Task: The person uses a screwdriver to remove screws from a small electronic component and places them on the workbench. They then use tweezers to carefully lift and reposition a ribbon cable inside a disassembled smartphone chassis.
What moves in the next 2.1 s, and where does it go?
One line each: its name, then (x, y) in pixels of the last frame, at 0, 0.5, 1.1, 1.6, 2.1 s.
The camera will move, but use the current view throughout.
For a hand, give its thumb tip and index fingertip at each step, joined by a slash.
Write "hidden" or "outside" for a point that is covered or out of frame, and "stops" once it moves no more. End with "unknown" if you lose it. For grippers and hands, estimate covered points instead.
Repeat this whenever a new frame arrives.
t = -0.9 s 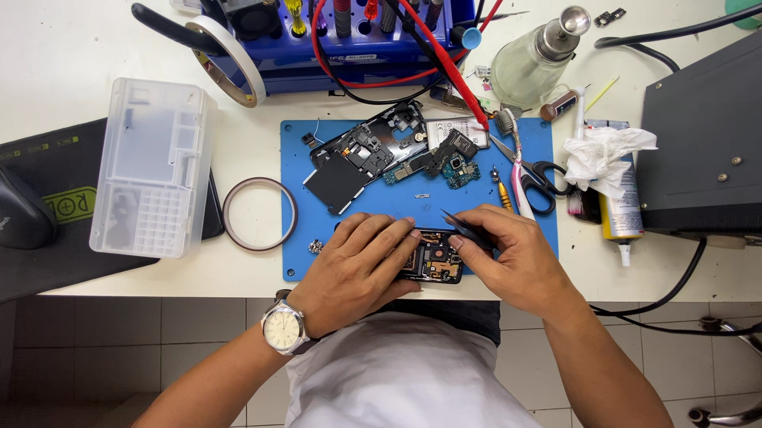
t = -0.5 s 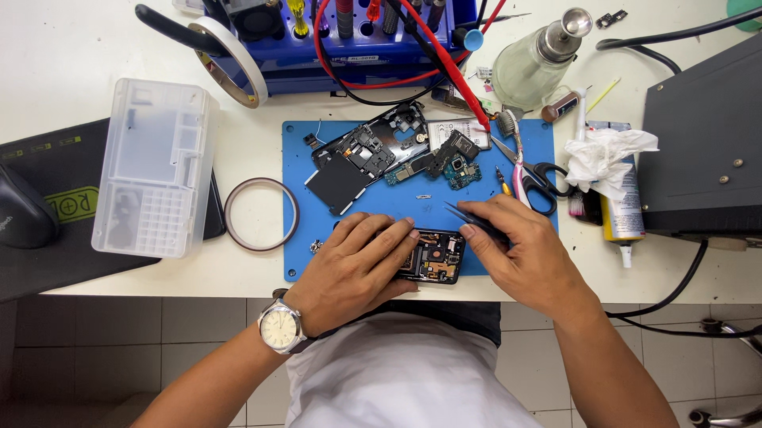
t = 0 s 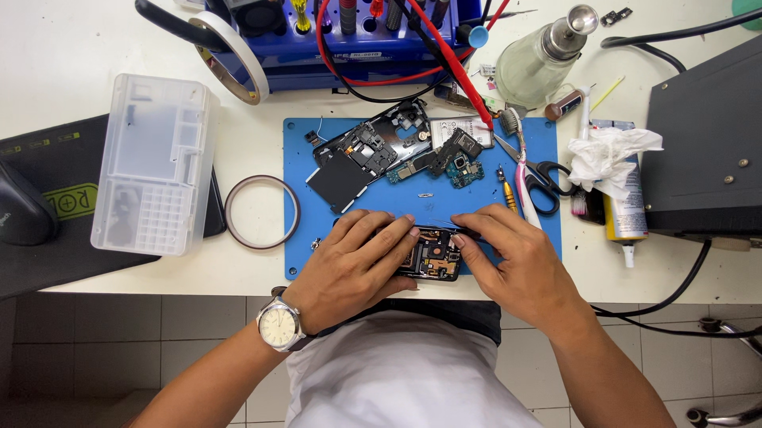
right hand: (457, 236)/(447, 221) (461, 244)/(457, 232) (465, 243)/(459, 232) (451, 231)/(450, 225) (448, 233)/(450, 226)

